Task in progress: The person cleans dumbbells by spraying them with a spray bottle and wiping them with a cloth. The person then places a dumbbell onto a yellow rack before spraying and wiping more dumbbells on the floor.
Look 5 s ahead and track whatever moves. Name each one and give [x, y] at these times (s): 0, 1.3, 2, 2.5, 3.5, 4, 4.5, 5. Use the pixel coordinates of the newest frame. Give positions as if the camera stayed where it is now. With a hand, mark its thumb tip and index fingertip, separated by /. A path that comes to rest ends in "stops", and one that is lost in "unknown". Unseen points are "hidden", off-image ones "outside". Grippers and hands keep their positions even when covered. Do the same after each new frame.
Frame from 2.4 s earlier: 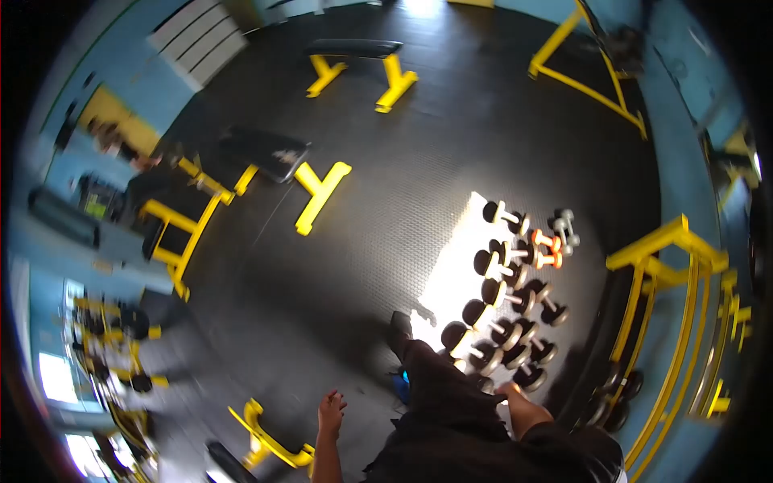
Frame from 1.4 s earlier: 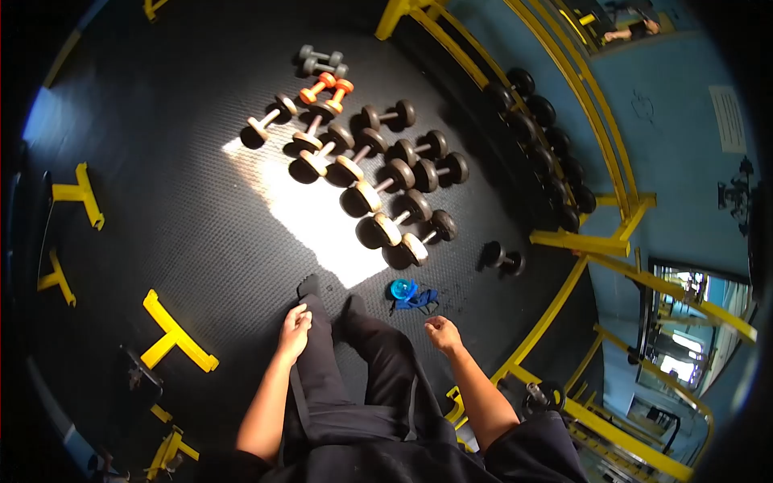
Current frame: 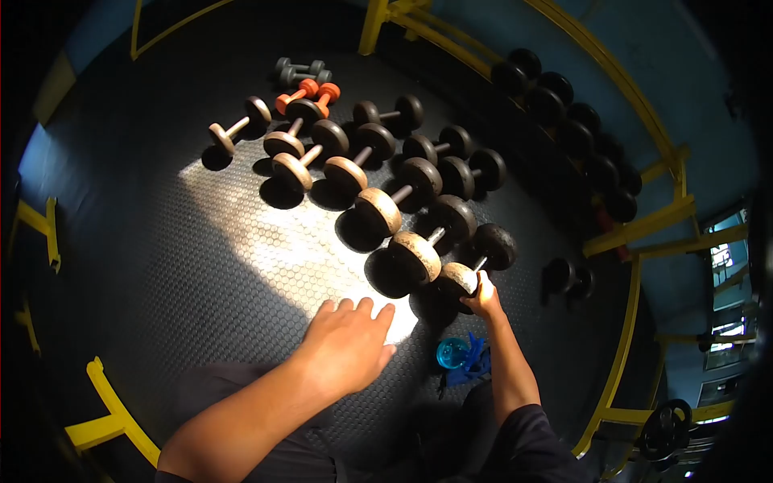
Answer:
large black plate dumbbell: [478, 263] [414, 339] [410, 319] [405, 295] stops
blue spray bottle: [453, 354] [453, 354] [453, 354] [453, 354] [462, 353] [440, 379] [383, 391] [367, 358]
blue and grey cloth: [472, 368] [472, 368] [472, 368] [472, 368] [472, 368] [472, 368] [442, 375] [424, 377]
left hand: [386, 350]/[381, 310] [410, 325]/[404, 294] [394, 315]/[389, 281] [415, 327]/[407, 295] [443, 379]/[442, 354] [445, 392]/[440, 335] [400, 354]/[386, 357] [373, 356]/[359, 323]
right hand: [462, 300]/[474, 277] [413, 368]/[401, 339] [407, 312]/[373, 297] [458, 279]/[459, 258] [459, 369]/[479, 337] [442, 371]/[442, 360] [443, 362]/[455, 355] [447, 350]/[451, 345]

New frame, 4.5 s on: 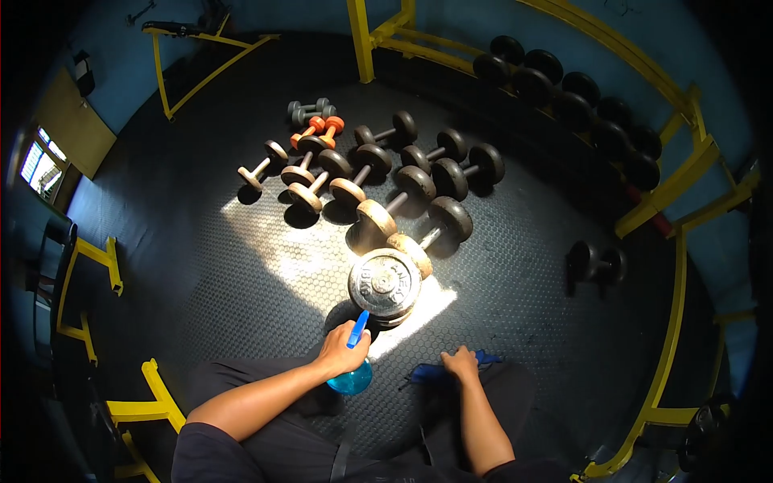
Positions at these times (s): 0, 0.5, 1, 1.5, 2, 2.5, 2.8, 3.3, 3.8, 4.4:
blue spray bottle: [351, 366] [345, 338] [340, 333] stops
blue and grey cloth: [444, 368] [434, 373] [444, 313] [404, 284] [375, 265] [386, 283] [390, 282] [406, 283] [393, 296] [380, 273]
left hand: [368, 333]/[360, 338] [354, 339]/[341, 309] [334, 344]/[325, 312] [314, 249]/[297, 211] [300, 240]/[284, 199] [316, 224]/[299, 183] [318, 228]/[299, 186] [306, 234]/[289, 195] [318, 234]/[301, 192] [323, 249]/[305, 201]
right hand: [441, 355]/[459, 349] [455, 345]/[461, 341] [453, 329]/[447, 319] [381, 318]/[399, 286] [360, 300]/[364, 267] [392, 346]/[372, 316] [343, 321]/[345, 304] [391, 240]/[383, 246] [358, 318]/[365, 299] [370, 313]/[353, 288]

